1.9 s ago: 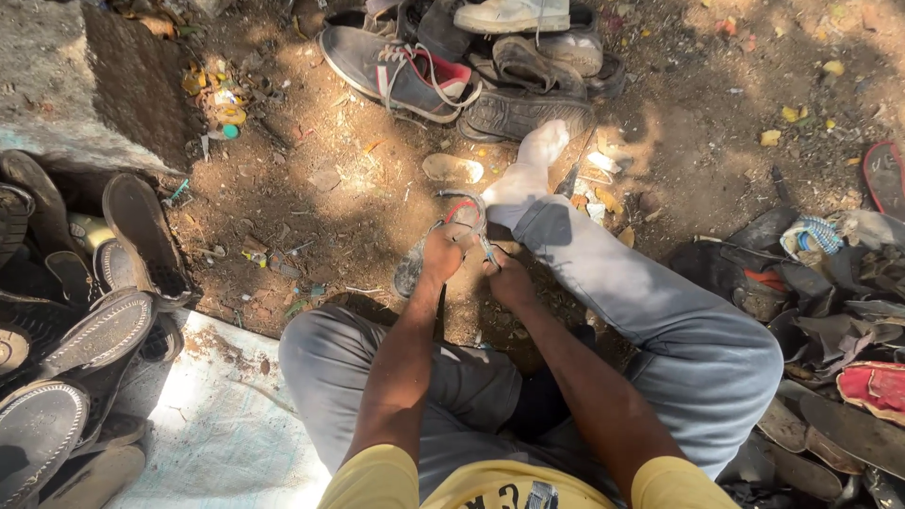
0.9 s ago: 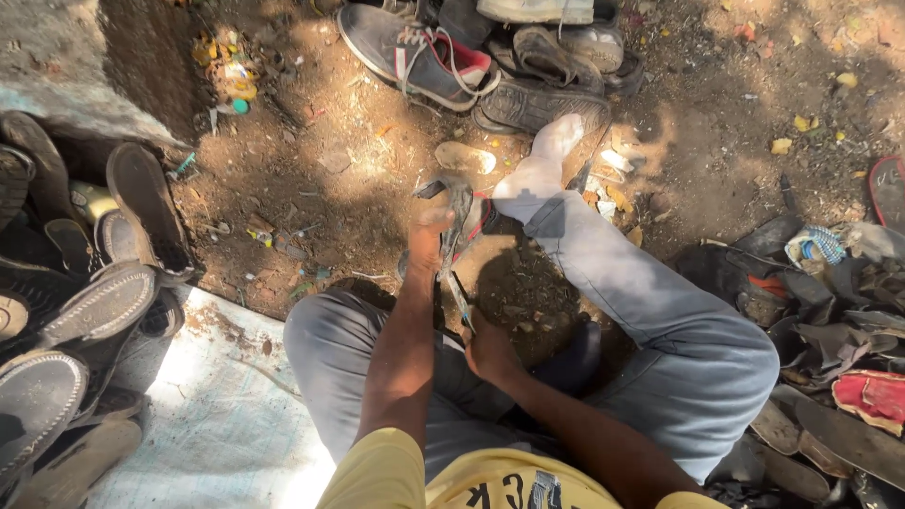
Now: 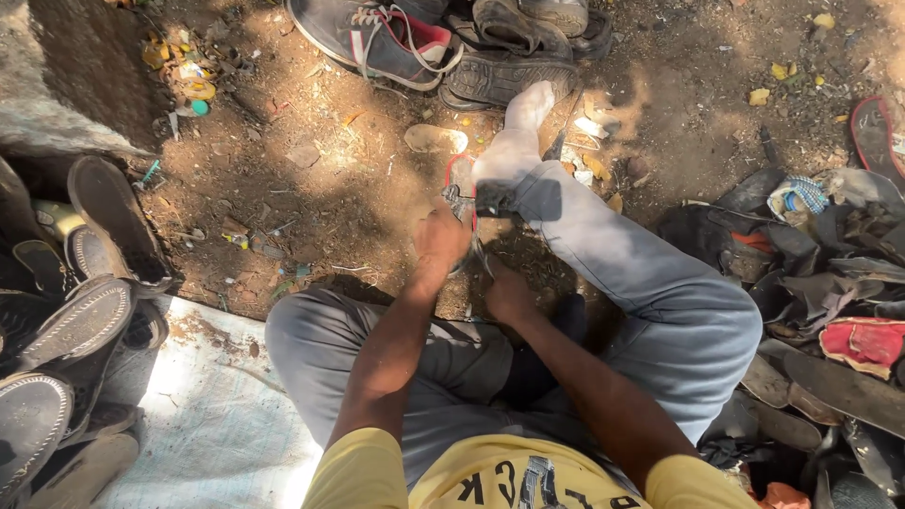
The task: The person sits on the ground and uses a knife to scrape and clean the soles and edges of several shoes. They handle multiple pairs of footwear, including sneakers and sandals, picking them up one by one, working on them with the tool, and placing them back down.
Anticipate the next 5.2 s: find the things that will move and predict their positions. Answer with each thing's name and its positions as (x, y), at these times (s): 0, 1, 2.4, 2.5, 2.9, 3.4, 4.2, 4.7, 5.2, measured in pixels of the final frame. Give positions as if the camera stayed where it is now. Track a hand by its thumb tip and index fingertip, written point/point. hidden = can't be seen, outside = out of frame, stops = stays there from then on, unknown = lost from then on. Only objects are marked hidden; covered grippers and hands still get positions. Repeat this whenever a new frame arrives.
knife with blue handle: (482, 257) (474, 286) (485, 258) (490, 262) (512, 239) (820, 229) (453, 215) (452, 230) (451, 245)
worn grey shoe upper: (458, 205) (451, 194) (420, 219) (419, 223) (431, 235) (420, 227) (426, 225) (422, 232) (419, 250)
red-edged insole: (462, 187) (473, 213) (463, 209) (458, 207) (440, 184) (758, 190) hidden hidden hidden
left hand: (471, 210)/(439, 206) (463, 202)/(443, 217) (418, 234)/(392, 200) (431, 228)/(407, 180) (426, 186)/(403, 176) (453, 217)/(437, 197) (448, 222)/(431, 205) (429, 221)/(427, 213) (423, 227)/(415, 218)
right hand: (484, 282)/(487, 263) (467, 306)/(475, 289) (490, 279)/(496, 274) (490, 278)/(497, 265) (507, 269)/(519, 253) (706, 248)/(716, 247) (463, 217)/(462, 201) (456, 234)/(457, 215) (458, 251)/(460, 235)

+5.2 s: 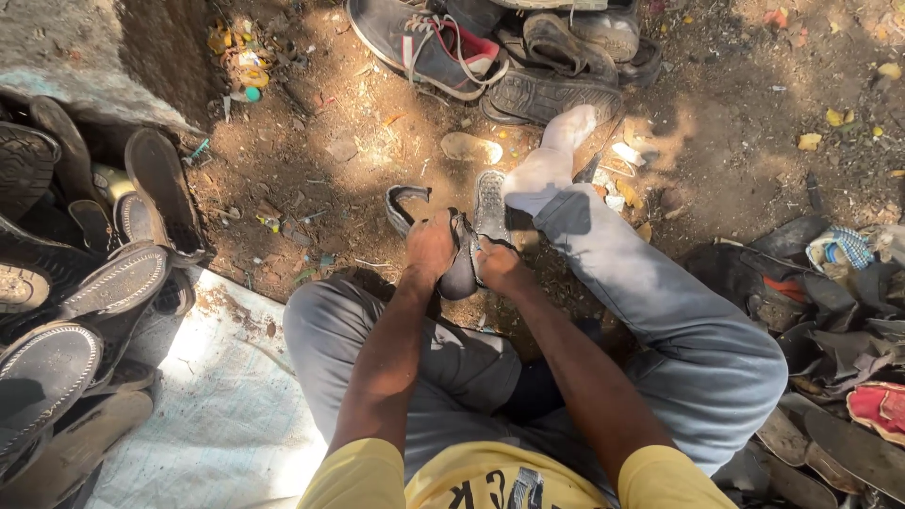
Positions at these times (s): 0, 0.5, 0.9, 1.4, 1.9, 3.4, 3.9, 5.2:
knife with blue handle: (475, 246) (489, 253) (478, 271) (473, 251) (476, 278) (476, 292) (518, 324) (523, 291)
worn grey shoe upper: (444, 247) (447, 260) (442, 275) (448, 288) (455, 315) (454, 324) (408, 219) hidden
grey shoe sole: (491, 219) (491, 219) (491, 219) (491, 219) (491, 219) (491, 219) (491, 219) outside
left hand: (450, 225)/(444, 216) (467, 241)/(441, 224) (454, 256)/(447, 235) (451, 290)/(455, 288) (447, 332)/(448, 327) (434, 354)/(435, 342) (421, 258)/(415, 258) (103, 206)/(101, 197)
right hand: (481, 253)/(485, 237) (494, 278)/(494, 261) (494, 290)/(491, 264) (490, 272)/(486, 250) (502, 310)/(495, 281) (506, 311)/(493, 281) (537, 344)/(534, 323) (546, 312)/(536, 286)

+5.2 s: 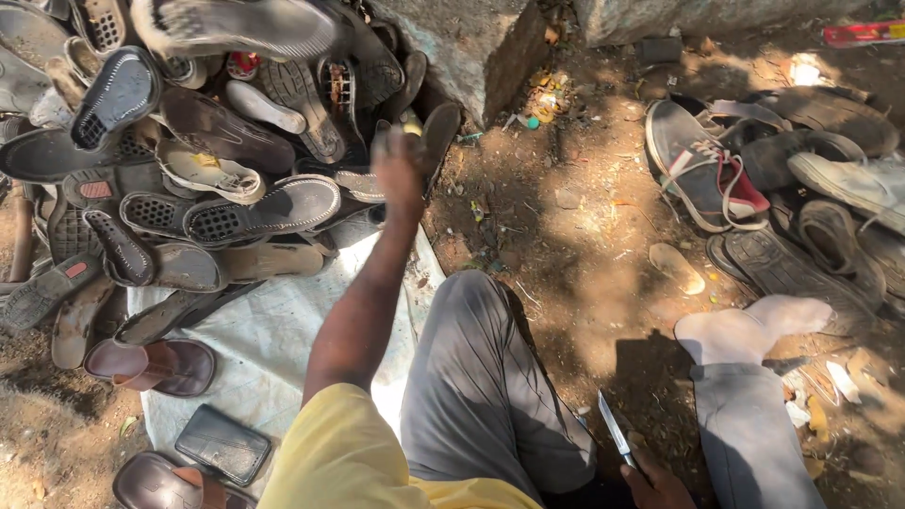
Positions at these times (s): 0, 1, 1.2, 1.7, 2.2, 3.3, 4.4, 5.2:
knife with blue handle: (615, 428) (674, 428) (672, 430) (675, 432) (678, 431) (610, 353) (608, 356) (591, 369)
grey laced sneaker with red lining: (704, 165) (767, 175) (729, 250) (665, 284) (655, 351) (651, 320) (666, 320) (669, 314)
left hand: (420, 141)/(420, 135) (715, 249)/(728, 234) (610, 299)/(618, 296) (627, 340)/(605, 317) (567, 356)/(567, 347) (585, 343)/(588, 340) (585, 339)/(597, 331) (601, 336)/(608, 329)
right hand: (623, 464)/(630, 436) (658, 457)/(683, 441) (653, 454)/(681, 443) (653, 460)/(673, 452) (651, 460)/(677, 452) (612, 375)/(623, 359) (601, 381)/(616, 364) (582, 382)/(579, 385)

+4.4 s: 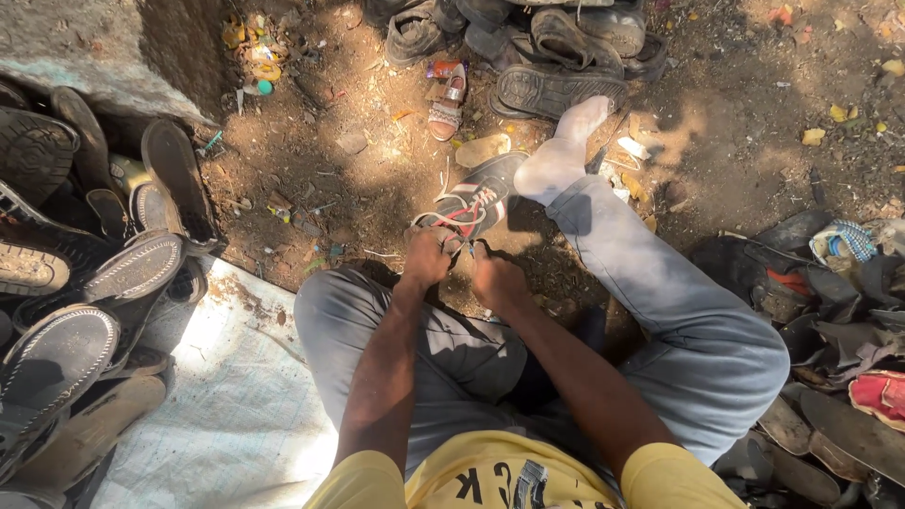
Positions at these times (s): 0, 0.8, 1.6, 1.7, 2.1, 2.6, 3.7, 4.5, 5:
knife with blue handle: (472, 250) (468, 271) (459, 292) (454, 301) (465, 311) (478, 305) (483, 300) (479, 256) (474, 276)
grey laced sneaker with red lining: (472, 205) (472, 206) (469, 211) (471, 214) (471, 217) (488, 213) (427, 206) (422, 196) (426, 190)
left hand: (447, 250)/(451, 236) (453, 241)/(455, 231) (454, 236)/(457, 234) (454, 236)/(457, 235) (458, 275)/(460, 255) (468, 273)/(469, 269) (483, 251)/(478, 234) (460, 238)/(457, 231) (454, 240)/(454, 224)
right hand: (481, 274)/(482, 251) (468, 287)/(469, 291) (451, 317)/(455, 309) (452, 325)/(457, 315) (464, 329)/(467, 338) (476, 322)/(475, 332) (501, 338)/(499, 330) (491, 282)/(495, 269) (474, 295)/(481, 277)

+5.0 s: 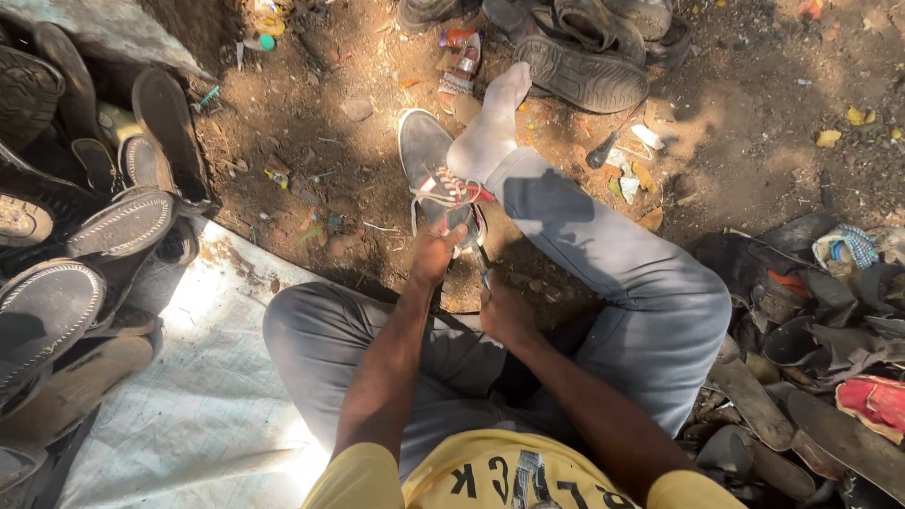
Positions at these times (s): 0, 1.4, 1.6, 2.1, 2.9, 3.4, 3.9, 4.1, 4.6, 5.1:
knife with blue handle: (484, 269) (492, 271) (494, 268) (502, 250) (494, 234) (487, 246) (478, 244) (471, 253) (475, 250) (446, 246)
grey laced sneaker with red lining: (440, 175) (462, 187) (454, 191) (421, 211) (414, 211) stops
left hand: (465, 231)/(467, 213) (474, 254)/(484, 226) (470, 242)/(472, 239) (467, 233)/(476, 221) (467, 219)/(471, 207) (464, 215)/(465, 205) (464, 217)/(463, 212) (458, 212)/(459, 203) (455, 210)/(457, 206) (432, 201)/(431, 190)
right hand: (482, 289)/(490, 270) (485, 281)/(486, 277) (488, 285)/(490, 275) (500, 262)/(501, 253) (492, 247)/(495, 242) (481, 266)/(486, 261) (474, 264)/(479, 258) (461, 279)/(467, 275) (474, 267)/(482, 260) (441, 266)/(449, 261)

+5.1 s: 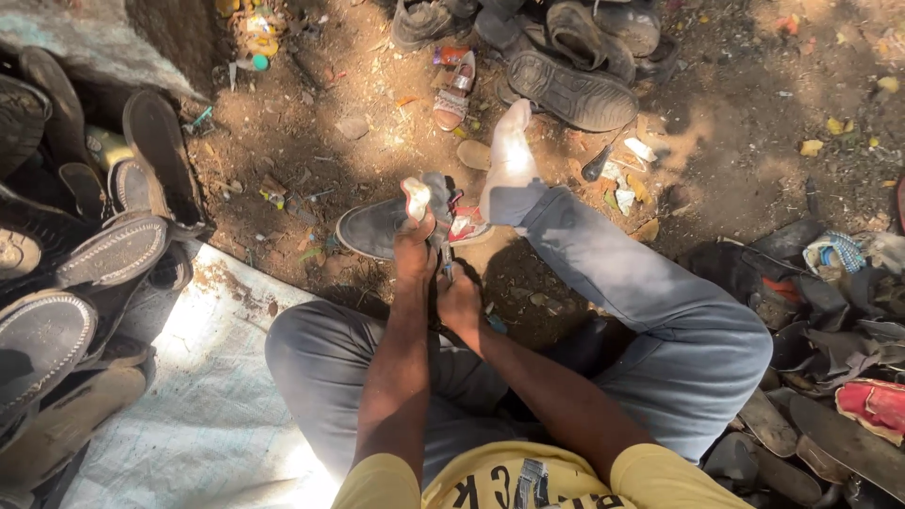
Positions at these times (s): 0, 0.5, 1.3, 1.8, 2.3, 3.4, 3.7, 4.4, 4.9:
knife with blue handle: (447, 262) (490, 280) (511, 261) (498, 269) (476, 246) (513, 311) (512, 295) (476, 233) (477, 244)
grey laced sneaker with red lining: (410, 223) (418, 229) (448, 240) (454, 244) (452, 247) (439, 245) (438, 223) stops
left hand: (432, 218)/(431, 207) (451, 250)/(455, 232) (456, 232)/(458, 221) (465, 230)/(455, 224) (460, 235)/(459, 233) (478, 254)/(434, 228) (470, 224)/(430, 202) (452, 211)/(431, 201) (442, 208)/(425, 202)
right hand: (442, 282)/(449, 276) (490, 309)/(493, 297) (507, 286)/(509, 279) (502, 294)/(506, 276) (484, 261)/(483, 251) (524, 339)/(524, 333) (520, 332)/(524, 323) (479, 244)/(479, 234) (485, 253)/(484, 242)

